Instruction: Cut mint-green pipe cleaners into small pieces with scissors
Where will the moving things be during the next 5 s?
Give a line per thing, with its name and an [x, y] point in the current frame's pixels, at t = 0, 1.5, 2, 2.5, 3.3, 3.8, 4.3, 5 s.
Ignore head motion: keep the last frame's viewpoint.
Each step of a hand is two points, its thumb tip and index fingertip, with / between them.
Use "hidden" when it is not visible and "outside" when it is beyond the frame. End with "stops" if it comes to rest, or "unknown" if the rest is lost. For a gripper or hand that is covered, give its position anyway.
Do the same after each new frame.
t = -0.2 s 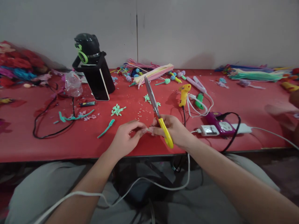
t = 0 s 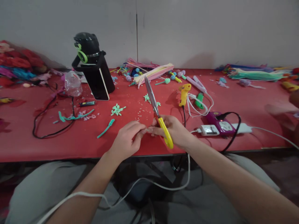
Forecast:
yellow and red handled scissors: [158, 115] [155, 121] stops
short mint-green pipe cleaner piece: [147, 129] [130, 115] stops
left hand: [114, 126]/[116, 129] [102, 112]/[101, 117] stops
right hand: [115, 128]/[123, 123] [127, 129]/[143, 125] [127, 128]/[143, 125] [126, 128]/[143, 125] stops

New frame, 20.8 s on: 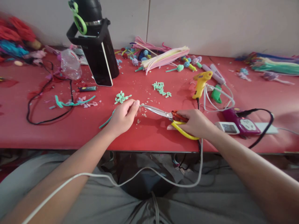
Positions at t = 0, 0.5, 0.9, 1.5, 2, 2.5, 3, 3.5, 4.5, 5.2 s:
yellow and red handled scissors: [170, 116] [170, 115] [170, 116] [169, 115] [170, 115] [170, 115] [170, 114] [169, 115] [170, 113] [187, 122]
left hand: [109, 97]/[105, 109] [110, 96]/[106, 109] [109, 96]/[105, 109] [110, 96]/[105, 109] [109, 97]/[106, 108] [110, 97]/[106, 109] [110, 97]/[107, 108] [110, 97]/[106, 108] [110, 97]/[106, 109] [82, 83]/[82, 85]
right hand: [134, 123]/[156, 119] [134, 121]/[154, 119] [134, 122]/[155, 119] [134, 121]/[154, 119] [135, 122]/[155, 119] [134, 121]/[155, 119] [135, 121]/[156, 118] [135, 122]/[155, 119] [134, 119]/[153, 119] [146, 125]/[158, 119]

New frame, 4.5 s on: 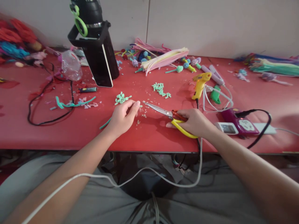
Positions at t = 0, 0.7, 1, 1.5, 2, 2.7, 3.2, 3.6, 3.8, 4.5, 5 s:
yellow and red handled scissors: [170, 114] [186, 123] [186, 118] [190, 125] [185, 129] [186, 101] [184, 105] [182, 106] [191, 102] [189, 104] [189, 103]
short mint-green pipe cleaner piece: hidden hidden hidden hidden hidden [160, 121] [165, 122] [164, 122] [167, 121] stops
left hand: [110, 98]/[107, 110] [82, 84]/[83, 86] [103, 83]/[103, 87] [128, 88]/[129, 89] [135, 89]/[134, 91] [122, 114]/[117, 111] [125, 116]/[122, 111] [125, 115]/[122, 111] [125, 115]/[124, 116] stops
right hand: [134, 120]/[152, 120] [146, 125]/[157, 120] [150, 116]/[156, 116] [154, 122]/[164, 124] [153, 125]/[162, 127] [126, 111]/[138, 111] [125, 115]/[139, 112] [125, 116]/[139, 112] [130, 112]/[143, 110] stops

